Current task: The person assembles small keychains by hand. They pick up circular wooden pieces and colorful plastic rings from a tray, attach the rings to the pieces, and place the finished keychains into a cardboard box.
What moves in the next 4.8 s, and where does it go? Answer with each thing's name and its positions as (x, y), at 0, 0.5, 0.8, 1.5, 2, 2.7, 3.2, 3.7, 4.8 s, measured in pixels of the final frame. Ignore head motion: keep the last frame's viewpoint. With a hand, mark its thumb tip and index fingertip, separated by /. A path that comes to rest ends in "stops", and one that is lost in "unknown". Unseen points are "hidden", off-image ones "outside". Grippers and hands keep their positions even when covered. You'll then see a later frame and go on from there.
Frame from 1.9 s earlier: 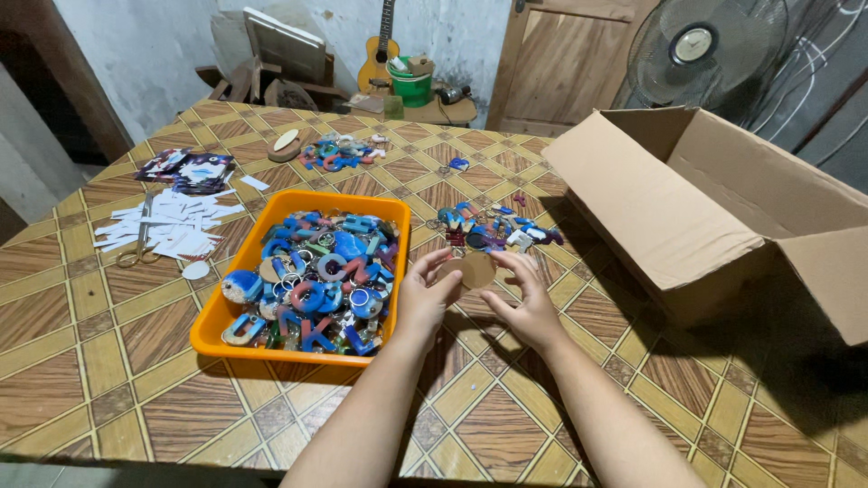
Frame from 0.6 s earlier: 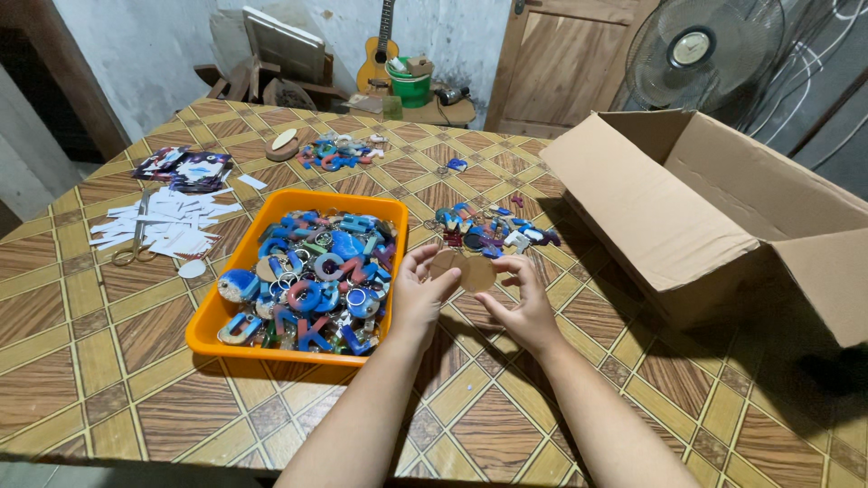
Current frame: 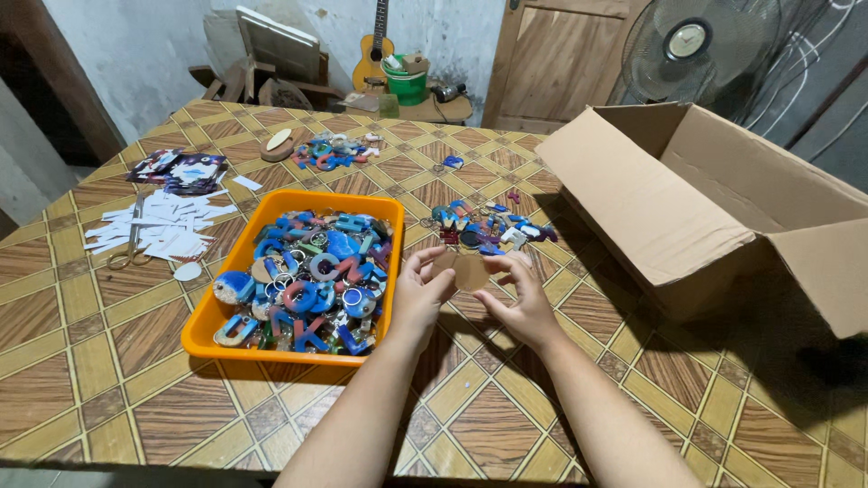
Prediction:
left hand: (454, 272)/(442, 249) (460, 275)/(459, 254) (458, 274)/(460, 254) (466, 286)/(458, 256) (465, 281)/(450, 254) (460, 273)/(456, 256) (461, 276)/(453, 255) (475, 276)/(455, 253) (461, 274)/(459, 261)
right hand: (474, 295)/(485, 259) (471, 298)/(476, 262) (472, 298)/(475, 262) (469, 302)/(474, 260) (470, 299)/(473, 262) (470, 297)/(468, 260) (467, 299)/(468, 262) (492, 274)/(492, 251) (745, 203)/(738, 189)

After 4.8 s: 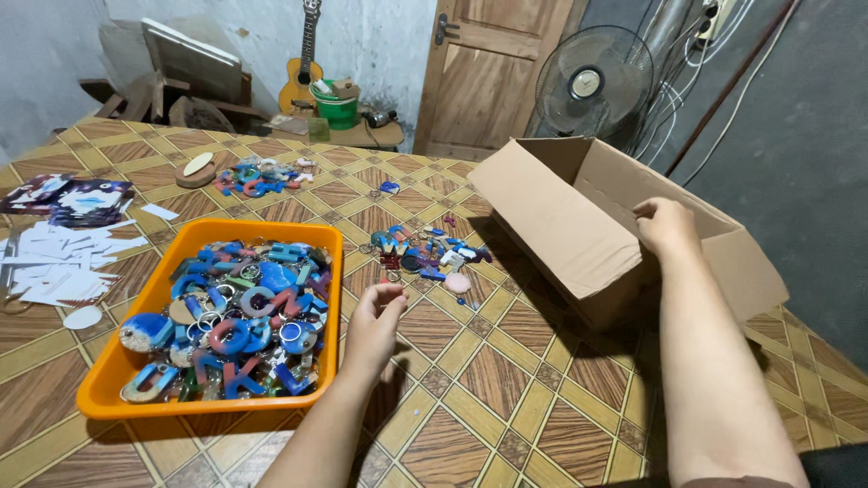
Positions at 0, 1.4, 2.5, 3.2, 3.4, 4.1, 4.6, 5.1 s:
pale pink printed disc: (457, 283) (409, 308) (418, 294) (430, 297) (436, 305) stops
left hand: (403, 298)/(400, 285) (407, 300)/(385, 282) (404, 301)/(399, 281) (429, 318)/(415, 280) (444, 331)/(430, 281) (441, 328)/(429, 284) (443, 331)/(427, 292) (441, 330)/(426, 293)
right hand: (640, 221)/(634, 210) (424, 311)/(419, 307) (433, 303)/(430, 276) (452, 292)/(440, 275) (449, 297)/(437, 280) (459, 306)/(438, 279) (465, 292)/(437, 285) (464, 292)/(437, 284)

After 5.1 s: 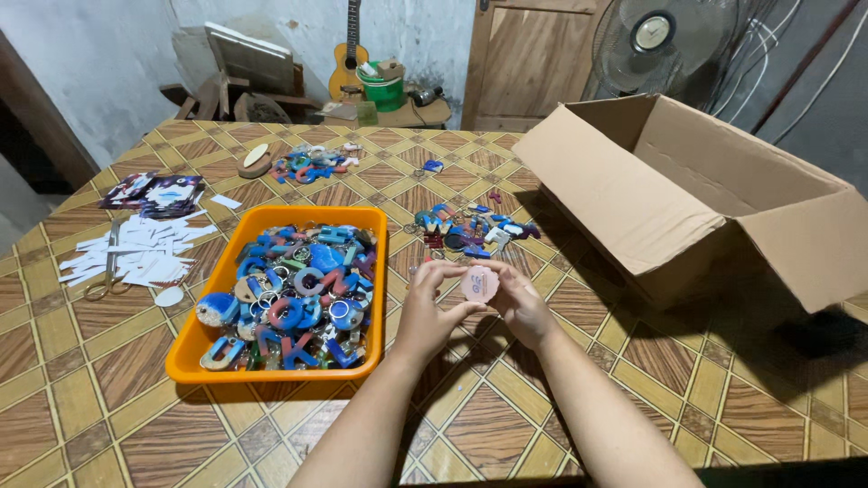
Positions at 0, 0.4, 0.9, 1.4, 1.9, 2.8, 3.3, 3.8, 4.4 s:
left hand: (482, 308)/(466, 271) (481, 306)/(464, 270) (483, 307)/(467, 266) (466, 291)/(462, 283) (463, 296)/(458, 288) (460, 282)/(456, 278) (465, 282)/(448, 264) (457, 281)/(443, 263) (459, 279)/(442, 257)
right hand: (506, 270)/(479, 261) (505, 275)/(477, 260) (491, 280)/(474, 260) (483, 279)/(475, 262) (475, 287)/(468, 272) (473, 290)/(468, 272) (481, 286)/(473, 281) (480, 286)/(466, 287) (476, 288)/(470, 278)

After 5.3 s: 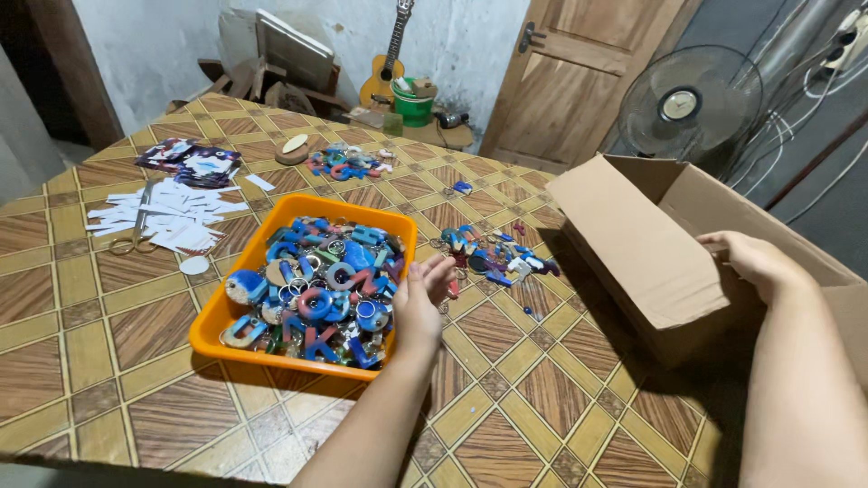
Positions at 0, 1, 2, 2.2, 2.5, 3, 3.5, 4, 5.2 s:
red and clear resin letter: (453, 289) (451, 282) (469, 294) (472, 296) (476, 299) (476, 289) (474, 276) (475, 280) (482, 280)
left hand: (409, 265)/(442, 257) (419, 254)/(440, 270) (455, 290)/(447, 280) (456, 291)/(447, 281) (457, 293)/(450, 283) (458, 300)/(451, 287) (460, 273)/(447, 270) (464, 272)/(454, 270) (483, 289)/(471, 274)
right hand: (725, 242)/(695, 244) (444, 305)/(448, 277) (462, 323)/(465, 283) (468, 321)/(466, 287) (498, 300)/(500, 291) (484, 306)/(488, 299) (484, 296)/(486, 289) (477, 303)/(481, 294) (500, 292)/(494, 289)

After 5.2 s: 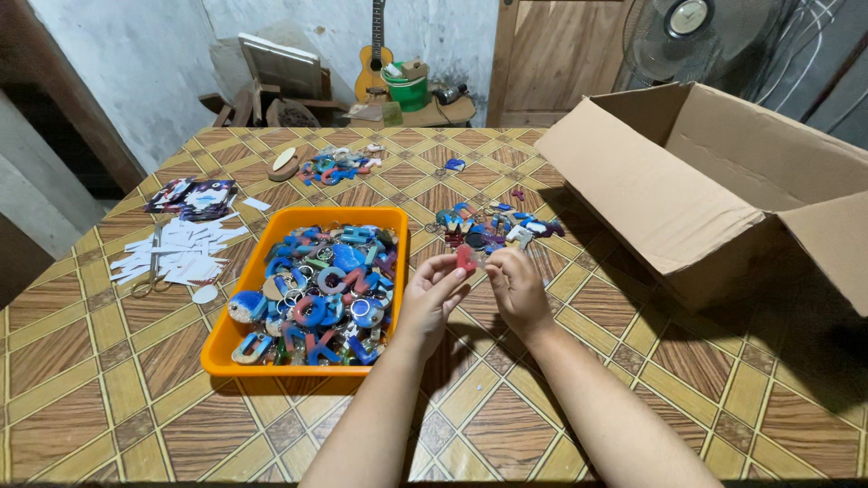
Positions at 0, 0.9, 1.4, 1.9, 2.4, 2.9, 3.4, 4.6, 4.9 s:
red and clear resin letter: (469, 260) (462, 266) (452, 269) (462, 271) (471, 257) (480, 254) (487, 258) (500, 255) (498, 255)
left hand: (467, 271)/(456, 256) (461, 268)/(457, 251) (429, 260)/(445, 243) (439, 258)/(444, 243) (427, 257)/(443, 246) (455, 272)/(465, 251) (490, 305)/(498, 267) (502, 311)/(502, 286) (488, 291)/(488, 268)
right hand: (488, 270)/(485, 267) (476, 278)/(477, 271) (450, 291)/(462, 274) (441, 298)/(464, 259) (455, 285)/(481, 247) (472, 270)/(483, 256) (518, 256)/(492, 249) (526, 247)/(501, 257) (526, 248)/(501, 253)

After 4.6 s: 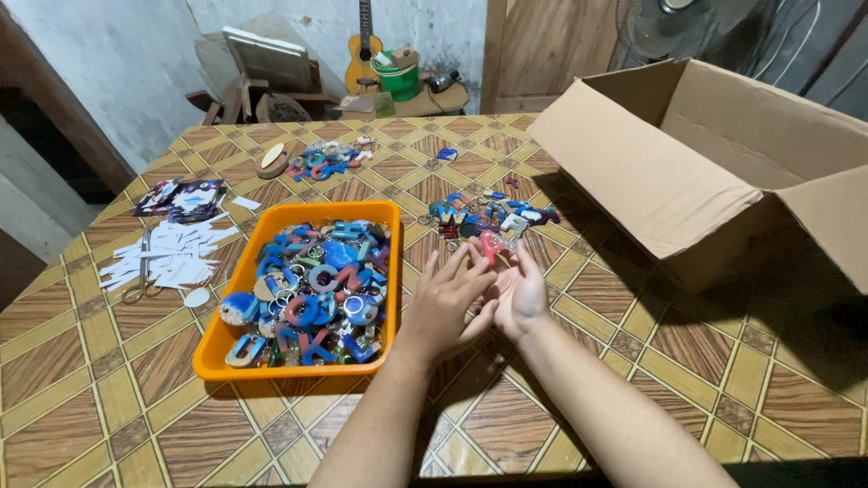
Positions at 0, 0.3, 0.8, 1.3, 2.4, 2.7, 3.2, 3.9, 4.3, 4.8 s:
red and clear resin letter: (494, 247) (492, 247) (491, 250) (479, 257) (474, 266) (481, 268) (616, 148) hidden hidden hidden
left hand: (497, 304)/(496, 278) (482, 284)/(481, 261) (473, 280)/(457, 232) (486, 290)/(480, 250) (450, 263)/(461, 254) (428, 259)/(453, 280) (410, 256)/(431, 287) (411, 256)/(428, 286) (409, 256)/(416, 282) (430, 266)/(424, 283)
right hand: (520, 237)/(494, 249) (520, 239)/(495, 244) (519, 242)/(492, 242) (506, 248)/(486, 235) (447, 288)/(477, 247) (450, 285)/(489, 249) (591, 173)/(636, 121) (734, 160)/(743, 175) (489, 250)/(471, 255) (436, 303)/(444, 299)

